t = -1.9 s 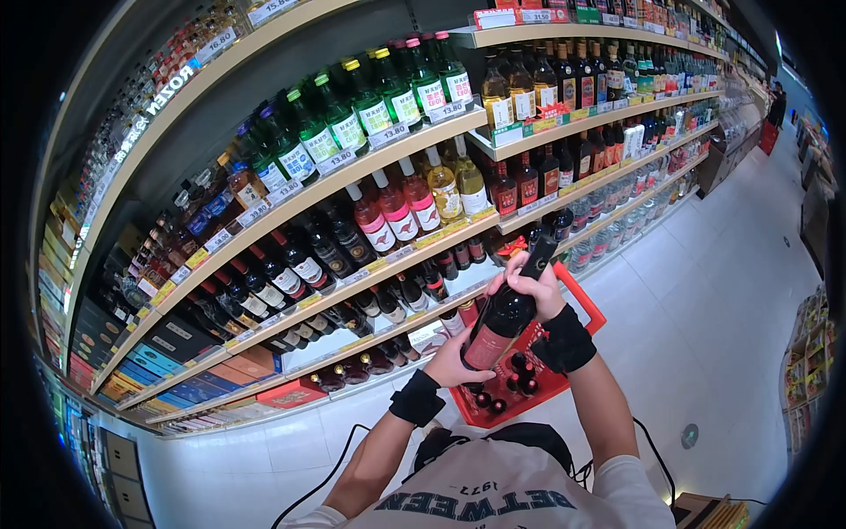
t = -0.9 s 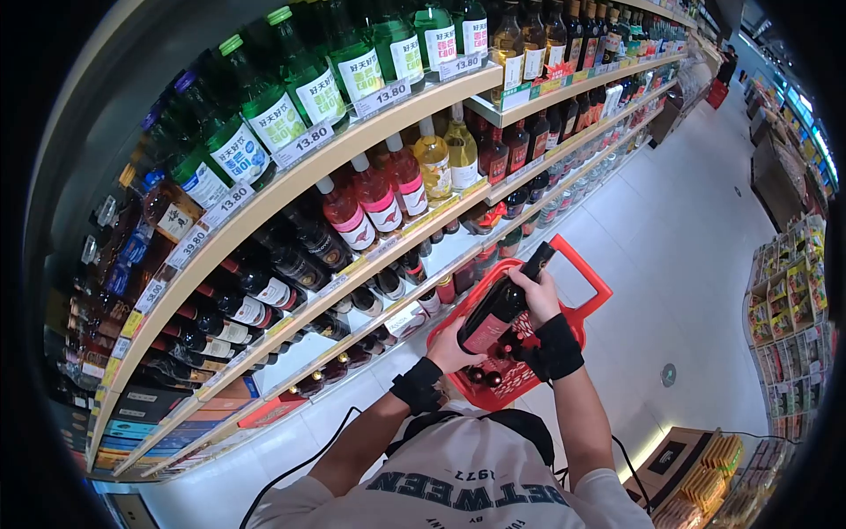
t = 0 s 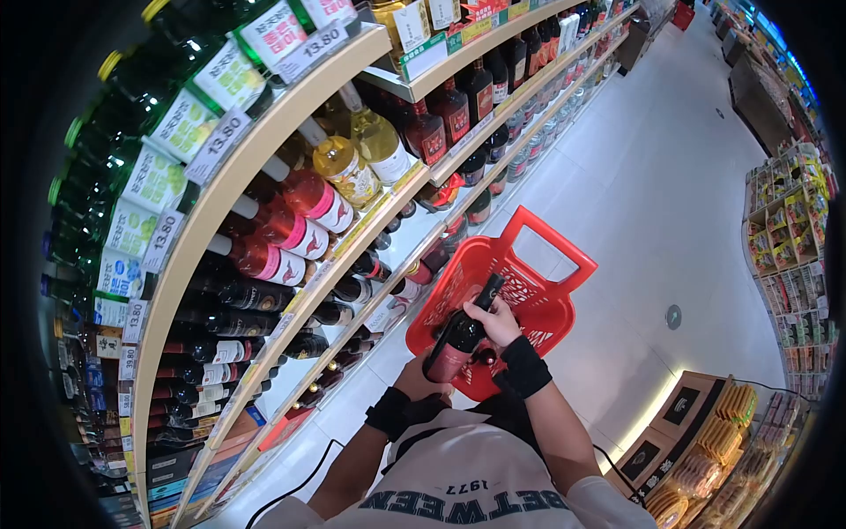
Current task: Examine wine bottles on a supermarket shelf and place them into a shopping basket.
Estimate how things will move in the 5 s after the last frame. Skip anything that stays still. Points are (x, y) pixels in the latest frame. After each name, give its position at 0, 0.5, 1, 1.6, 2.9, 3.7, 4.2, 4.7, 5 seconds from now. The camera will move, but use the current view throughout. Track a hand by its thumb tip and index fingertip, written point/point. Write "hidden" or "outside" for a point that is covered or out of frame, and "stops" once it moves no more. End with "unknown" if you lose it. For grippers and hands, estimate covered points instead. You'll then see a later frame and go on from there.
dark wine bottle with maroon label: (459, 337) (470, 338) (456, 332) (440, 263) (400, 221) (404, 214) (408, 210) (413, 206) (416, 209)
left hand: (450, 388)/(441, 354) (467, 377)/(456, 358) (456, 366)/(446, 346) (432, 296)/(415, 273) (415, 230)/(398, 216) (419, 222)/(402, 211) (419, 220)/(409, 212) (426, 216)/(411, 205) (417, 206)/(400, 197)
right hand: (468, 304)/(471, 303) (481, 310)/(477, 304) (459, 305)/(458, 300) (441, 246)/(438, 241) (408, 222)/(409, 207) (444, 244)/(443, 233) (444, 246)/(442, 237) (446, 252)/(445, 243) (455, 254)/(454, 246)

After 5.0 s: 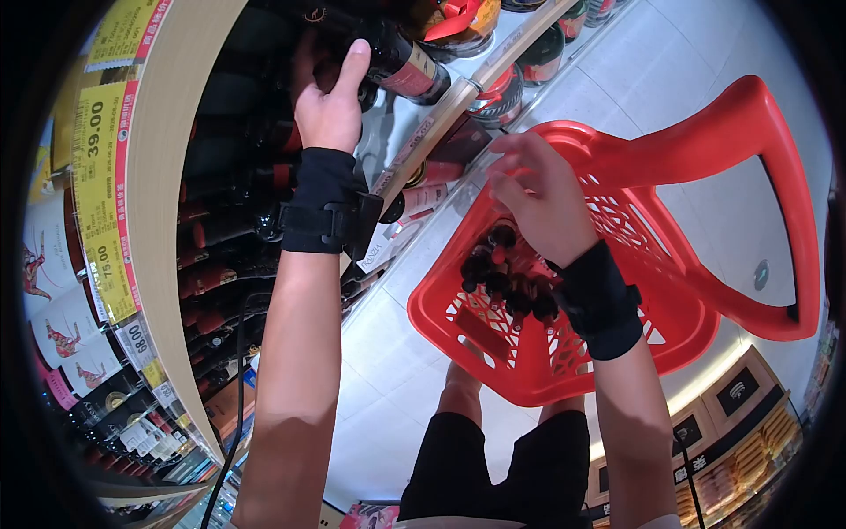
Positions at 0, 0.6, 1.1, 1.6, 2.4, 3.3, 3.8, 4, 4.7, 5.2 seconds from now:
left hand: (366, 47)/(325, 36) (374, 49)/(332, 39) (417, 223)/(403, 206) (495, 341)/(489, 332) (424, 376)/(431, 380) (416, 392)/(413, 389) (430, 398)/(428, 394) (433, 396)/(432, 392) (440, 393)/(438, 391) (433, 388)/(433, 386)
right hand: (499, 178)/(495, 151) (536, 238)/(530, 229) (564, 297)/(561, 287) (577, 308)/(574, 303) (556, 345)/(552, 342) (523, 391)/(526, 388) (533, 379)/(537, 374) (538, 364)/(544, 359) (565, 308)/(577, 293) (563, 290)/(579, 272)

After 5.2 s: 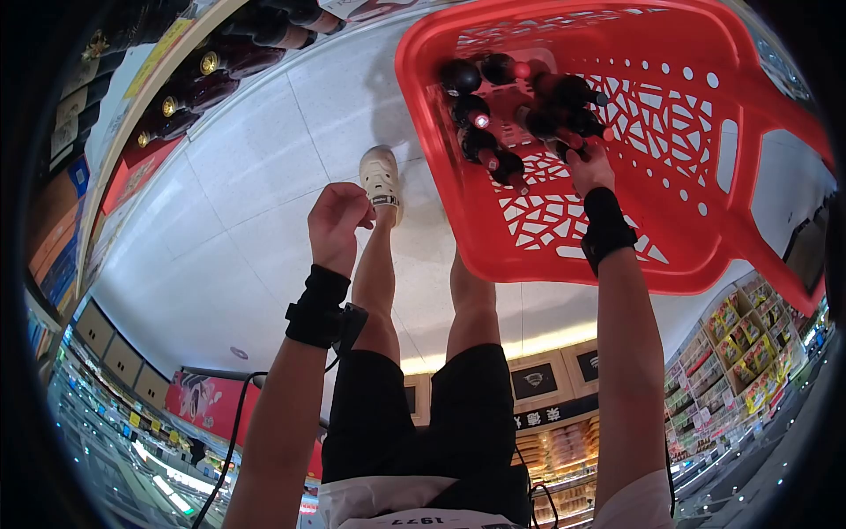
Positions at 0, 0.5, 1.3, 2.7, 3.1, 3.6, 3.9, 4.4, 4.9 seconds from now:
red-capped wine bottle with white label: (571, 147) (549, 127) (546, 123) (717, 396) hidden hidden hidden hidden hidden
left hand: (362, 199)/(362, 195) (375, 182)/(375, 180) (406, 162)/(406, 156) unknown
right hand: (568, 154)/(585, 149) (554, 138)/(572, 128) (555, 133)/(566, 135) unknown

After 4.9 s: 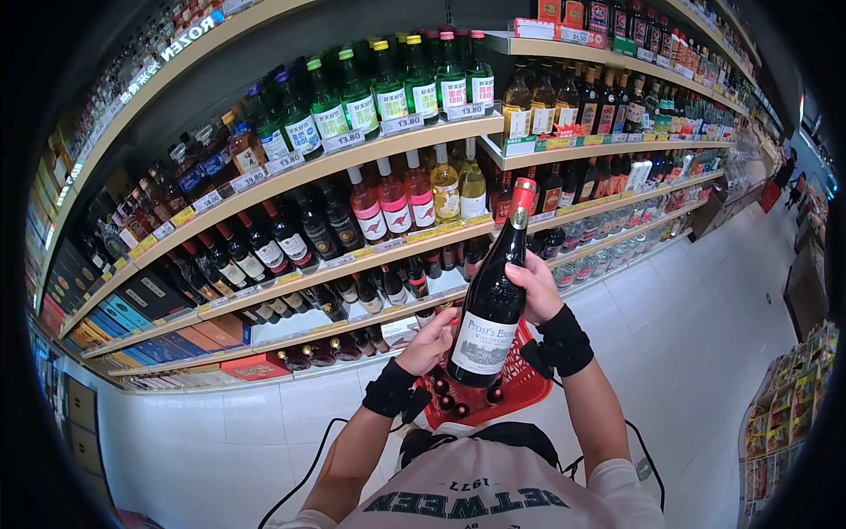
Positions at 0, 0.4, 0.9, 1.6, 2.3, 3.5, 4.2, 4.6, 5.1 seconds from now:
red-capped wine bottle with white label: (493, 298) (493, 304) (493, 308) (493, 313) (498, 315) (506, 306) (486, 306) (486, 310) (483, 322)
left hand: (450, 332)/(467, 308) (454, 325)/(470, 313) (456, 326)/(473, 324) (455, 328)/(477, 326) (460, 330)/(479, 325) (471, 346)/(465, 314) (479, 376)/(481, 322) (460, 372)/(487, 331) (453, 390)/(470, 329)
right hand: (504, 267)/(495, 256) (501, 264)/(495, 261) (501, 270)/(496, 269) (500, 272)/(493, 273) (503, 284)/(500, 271) (505, 300)/(516, 272) (506, 274)/(497, 255) (497, 265)/(476, 250) (488, 314)/(483, 275)

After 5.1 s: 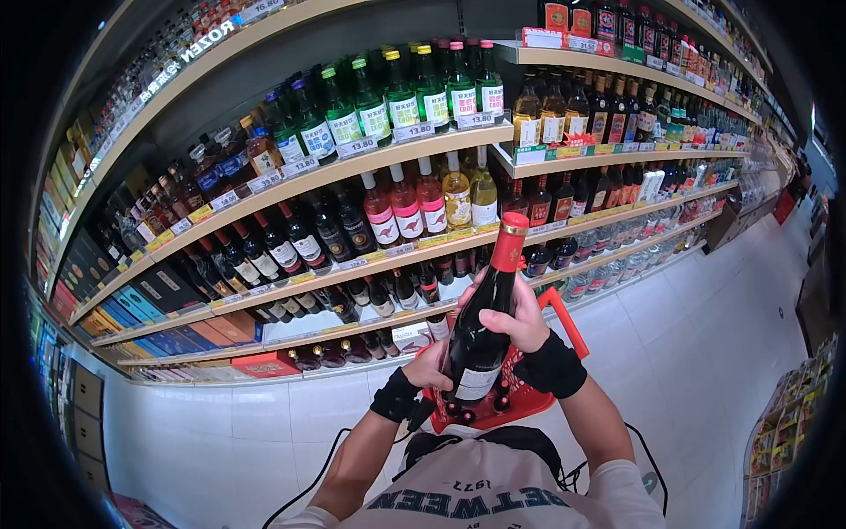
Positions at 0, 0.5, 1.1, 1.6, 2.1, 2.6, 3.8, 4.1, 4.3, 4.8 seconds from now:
red-capped wine bottle with white label: (482, 324) (495, 327) (486, 298) (488, 302) (484, 298) (488, 316) (462, 325) (441, 320) (422, 319) (415, 333)
left hand: (451, 390)/(472, 333) (468, 395)/(478, 324) (444, 327)/(469, 319) (446, 329)/(491, 333) (481, 350)/(467, 307) (455, 361)/(477, 327) (451, 372)/(455, 339) (426, 367)/(435, 335) (407, 360)/(417, 323) (399, 371)/(408, 326)
right hand: (483, 315)/(481, 278) (509, 325)/(496, 286) (496, 253)/(500, 246) (500, 254)/(494, 247) (494, 240)/(496, 241) (487, 256)/(489, 252) (477, 272)/(475, 276) (459, 272)/(453, 278) (442, 271)/(441, 279) (431, 297)/(434, 304)

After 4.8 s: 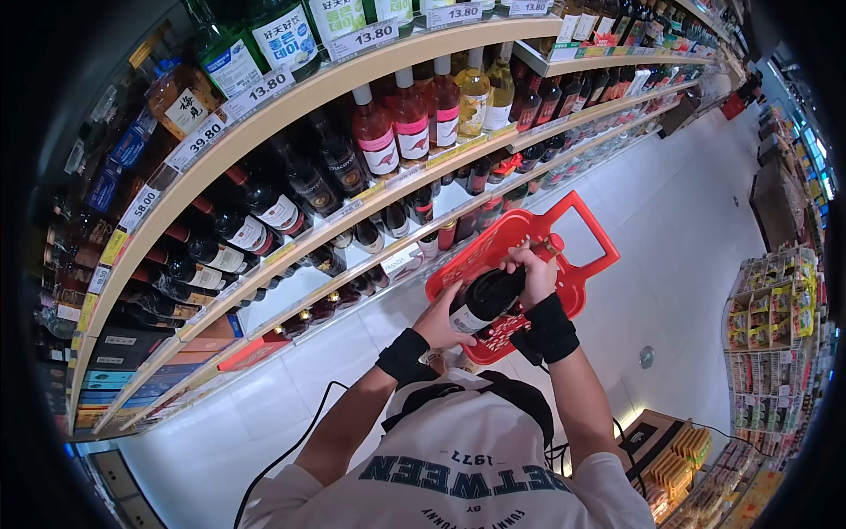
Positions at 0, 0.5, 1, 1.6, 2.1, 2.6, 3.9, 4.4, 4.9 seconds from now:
red-capped wine bottle with white label: (492, 294) (506, 323) (500, 334) (442, 342) (439, 304) (441, 271) (438, 276) (445, 273) (450, 275)
red-capped wine bottle with cream label: (338, 237) (338, 237) (338, 237) (338, 237) (338, 237) (338, 237) (351, 238) (382, 230) (382, 230)
wine bottle with red-and-gold neck and white label: (366, 234) (366, 234) (366, 234) (366, 234) (366, 234) (366, 234) (366, 234) (366, 234) (393, 214)
left hand: (473, 339)/(461, 279) (490, 369)/(481, 318) (476, 370)/(471, 324) (430, 369)/(426, 345) (430, 334)/(420, 306) (379, 256)/(363, 249) (362, 248)/(345, 239) (383, 260)/(369, 251) (400, 203)/(380, 191)
right hand: (515, 249)/(521, 257) (527, 277)/(535, 285) (528, 295)/(536, 306) (455, 313)/(459, 319) (447, 274)/(448, 281) (465, 252)/(465, 256) (459, 259)/(460, 265) (464, 258)/(467, 266) (466, 261)/(468, 268)

